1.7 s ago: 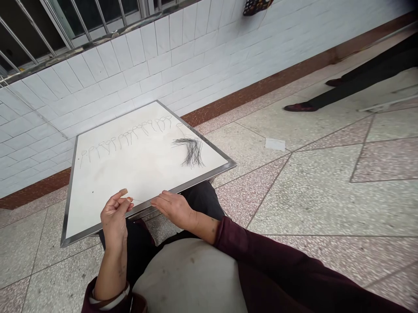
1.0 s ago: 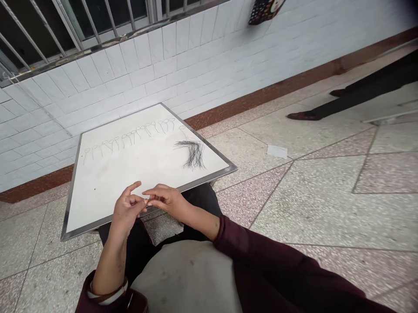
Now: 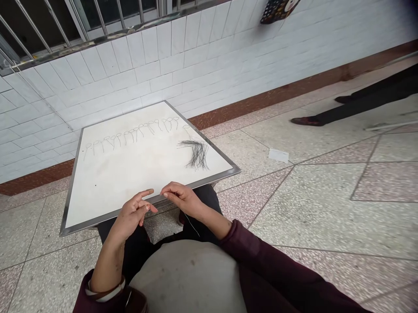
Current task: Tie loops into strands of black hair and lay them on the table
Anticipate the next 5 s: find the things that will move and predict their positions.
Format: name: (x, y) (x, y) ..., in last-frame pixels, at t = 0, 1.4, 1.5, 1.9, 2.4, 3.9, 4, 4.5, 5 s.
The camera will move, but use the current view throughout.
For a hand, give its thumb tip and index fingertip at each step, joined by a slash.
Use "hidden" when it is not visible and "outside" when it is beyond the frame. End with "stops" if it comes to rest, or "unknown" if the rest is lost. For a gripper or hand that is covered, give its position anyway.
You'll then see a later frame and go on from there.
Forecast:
looped black hair strand: (171, 200) (192, 134) (193, 133) (192, 132) (186, 132) stops
looped black hair strand: (87, 149) (87, 149) (87, 149) (87, 149) (87, 149) (91, 153) (91, 159) (108, 175) (118, 183)
left hand: (151, 203)/(153, 190) (142, 197)/(140, 193) (142, 196)/(140, 193) (140, 191)/(138, 190) (116, 192)/(111, 188) (120, 196)/(123, 192) (119, 195)/(121, 191) (112, 195)/(106, 190) (109, 195)/(100, 191)
right hand: (165, 193)/(161, 195) (203, 142)/(199, 142) (203, 142)/(199, 142) (207, 138)/(202, 139) (148, 166)/(144, 166) (88, 175)/(86, 170) (94, 180)/(91, 175) (116, 178)/(117, 175) (129, 182)/(126, 180)

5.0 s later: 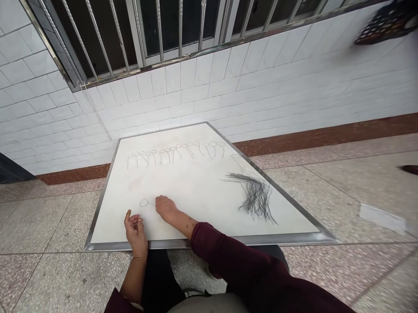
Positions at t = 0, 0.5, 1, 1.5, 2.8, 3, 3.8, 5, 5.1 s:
looped black hair strand: (147, 203) (151, 212) (155, 221) (171, 233) (197, 248) (200, 250) (211, 260) (207, 265) (207, 265)
left hand: (139, 218)/(129, 211) (144, 221)/(135, 213) (150, 217)/(140, 212) (166, 230)/(158, 218) (182, 244)/(171, 221) (189, 250)/(178, 224) (197, 263)/(188, 232) (191, 256)/(188, 228) (190, 256)/(190, 229)
right hand: (159, 206)/(156, 203) (159, 213)/(160, 208) (166, 220)/(164, 218) (173, 236)/(167, 224) (191, 244)/(188, 241) (194, 241)/(187, 235) (209, 246)/(197, 242) (207, 259)/(193, 250) (208, 260)/(193, 251)

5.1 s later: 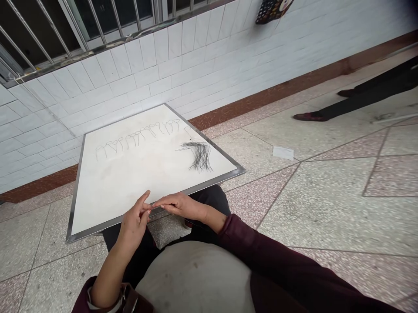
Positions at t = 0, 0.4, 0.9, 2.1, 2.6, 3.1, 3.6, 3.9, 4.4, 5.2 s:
looped black hair strand: (152, 206) (156, 210) (148, 205) (158, 203) (157, 201) (158, 195) (155, 197) (154, 198) stops
left hand: (149, 209)/(149, 192) (147, 216)/(157, 200) (125, 209)/(130, 192) (146, 212)/(152, 194) (150, 204)/(153, 188) (153, 199)/(156, 181) (150, 196)/(145, 178) (154, 194)/(145, 180) (151, 195)/(144, 183) (149, 196)/(144, 185)
right hand: (162, 208)/(153, 206) (165, 211)/(156, 212) (169, 199)/(160, 200) (171, 200)/(163, 202) (164, 201)/(158, 197) (164, 197)/(159, 196) (158, 197)/(156, 195) (158, 200)/(155, 202) stops

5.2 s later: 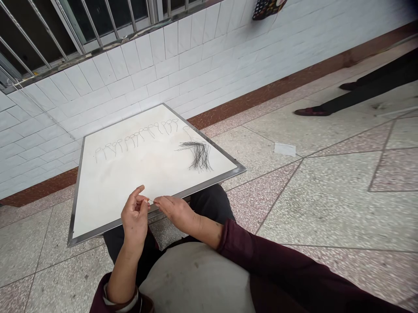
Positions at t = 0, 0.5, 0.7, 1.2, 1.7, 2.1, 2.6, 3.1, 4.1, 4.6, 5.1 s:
looped black hair strand: (152, 202) (151, 204) (149, 201) (147, 205) (144, 207) (142, 208) (142, 211) (136, 211) (144, 207) (153, 205) (149, 204)
left hand: (148, 198)/(143, 187) (147, 200)/(143, 188) (142, 199)/(138, 188) (140, 200)/(134, 187) (134, 200)/(128, 189) (129, 202)/(124, 191) (128, 202)/(121, 193) (127, 204)/(120, 192) (143, 206)/(140, 198) (151, 207)/(149, 200) (149, 207)/(147, 200)
right hand: (158, 205)/(155, 204) (160, 206)/(153, 204) (159, 207)/(153, 204) (157, 209)/(151, 208) (160, 211)/(153, 208) (162, 213)/(153, 209) (165, 215)/(156, 212) (165, 209)/(162, 212) (193, 155)/(192, 157) (203, 149)/(201, 150) (203, 150)/(202, 149)

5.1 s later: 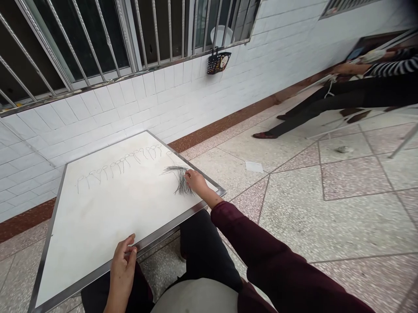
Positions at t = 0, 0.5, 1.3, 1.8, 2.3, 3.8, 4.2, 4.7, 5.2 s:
looped black hair strand: (134, 246) (119, 238) (96, 234) (75, 190) (80, 185) (86, 182) stops
black hair strand: (184, 176) (174, 178) (115, 194) (115, 194) (115, 193) (130, 228) (131, 234) stops
left hand: (135, 246)/(134, 236) (119, 236)/(120, 228) (99, 237)/(97, 231) (82, 192)/(75, 191) (78, 189)/(74, 189) (125, 226)/(122, 220) (124, 235)/(123, 224) (128, 246)/(125, 227) (132, 246)/(126, 226)
right hand: (186, 175)/(184, 174) (173, 178)/(176, 180) (118, 195)/(116, 195) (117, 195)/(115, 195) (118, 195)/(115, 195) (130, 223)/(133, 224) (132, 232)/(134, 234) (136, 230)/(132, 228) (136, 232)/(137, 232)

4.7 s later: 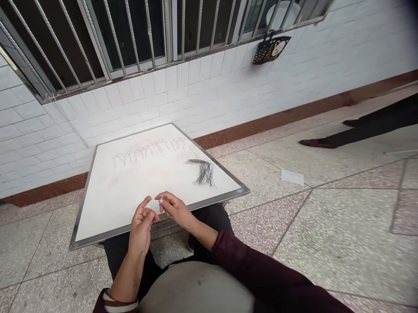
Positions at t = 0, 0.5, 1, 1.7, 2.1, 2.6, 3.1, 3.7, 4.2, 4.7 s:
black hair strand: (155, 202) (156, 204) (157, 205) (164, 212) (169, 202) (166, 208) (165, 211) (167, 212) (166, 207) (166, 205)
left hand: (153, 209)/(150, 196) (155, 210)/(151, 196) (155, 209)/(152, 196) (161, 222)/(162, 204) (144, 211)/(140, 198) (166, 209)/(163, 193) (164, 214)/(164, 196) (164, 218)/(167, 199) (159, 211)/(156, 190) (160, 206)/(159, 189)
right hand: (160, 200)/(155, 199) (160, 201)/(159, 202) (163, 201)/(160, 203) (170, 212)/(165, 214) (177, 198)/(173, 200) (169, 210)/(166, 208) (168, 213)/(166, 214) (171, 213)/(167, 216) (171, 207)/(167, 207) (170, 204)/(167, 203)

